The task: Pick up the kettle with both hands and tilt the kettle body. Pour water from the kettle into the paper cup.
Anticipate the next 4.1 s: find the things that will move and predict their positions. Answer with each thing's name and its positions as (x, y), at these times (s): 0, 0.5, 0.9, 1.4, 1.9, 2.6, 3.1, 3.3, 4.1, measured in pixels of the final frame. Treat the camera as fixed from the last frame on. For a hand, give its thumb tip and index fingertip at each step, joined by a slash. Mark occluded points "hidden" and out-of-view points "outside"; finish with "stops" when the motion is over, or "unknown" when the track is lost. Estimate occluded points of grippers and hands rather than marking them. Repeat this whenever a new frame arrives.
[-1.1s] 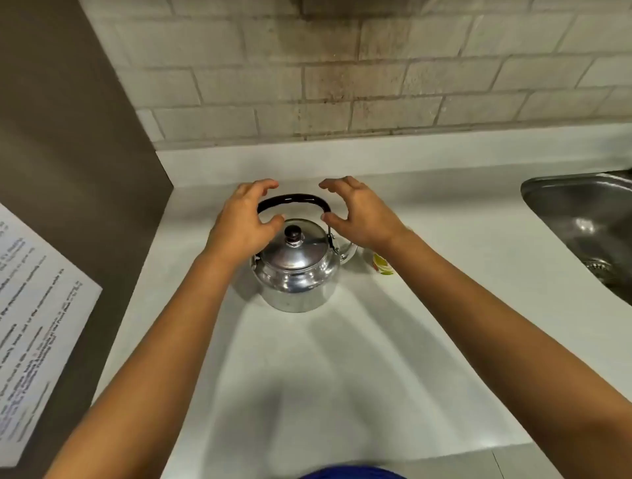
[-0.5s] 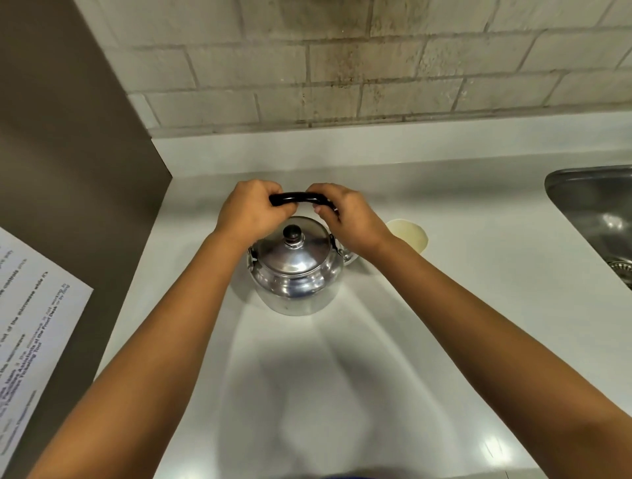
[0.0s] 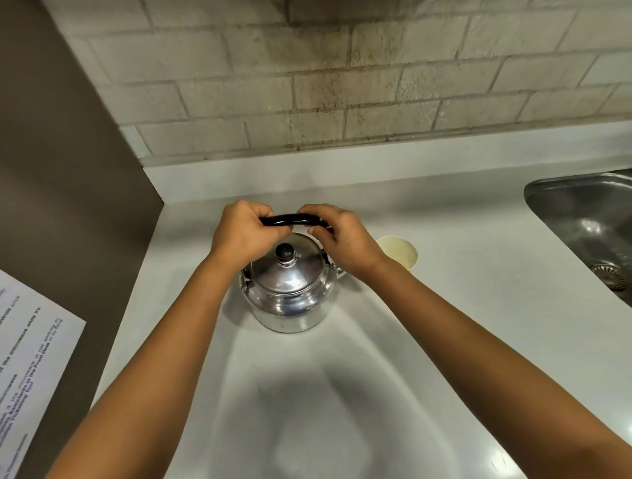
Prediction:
silver metal kettle with black handle: (289, 281) (295, 259) (311, 255) (317, 246) (318, 242) (321, 237) stops
left hand: (288, 224)/(279, 235) (290, 190)/(279, 200) (313, 194)/(307, 201) (341, 190)/(339, 188) (349, 186)/(346, 183) (356, 180)/(349, 178) (359, 177)/(353, 173) (360, 176)/(354, 173) (364, 174)/(357, 172)
right hand: (310, 225)/(297, 208) (324, 267)/(341, 237) (309, 297)/(351, 242) (309, 292)/(352, 243) (309, 289)/(350, 244) (308, 283)/(350, 243) stops

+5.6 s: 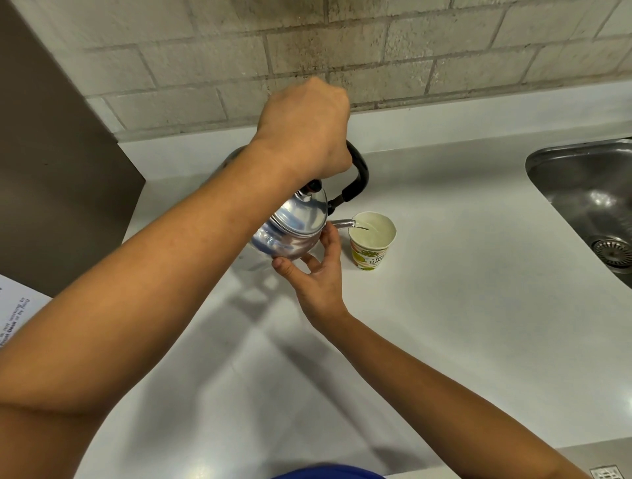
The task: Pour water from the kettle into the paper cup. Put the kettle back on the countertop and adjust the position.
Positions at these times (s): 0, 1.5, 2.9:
silver metal kettle with black handle: (285, 209) (252, 242) (250, 272)
left hand: (327, 143)/(322, 146) (240, 169)/(232, 179) (242, 215)/(236, 224)
right hand: (272, 260)/(320, 218) (269, 170)/(255, 146) (266, 214)/(255, 199)

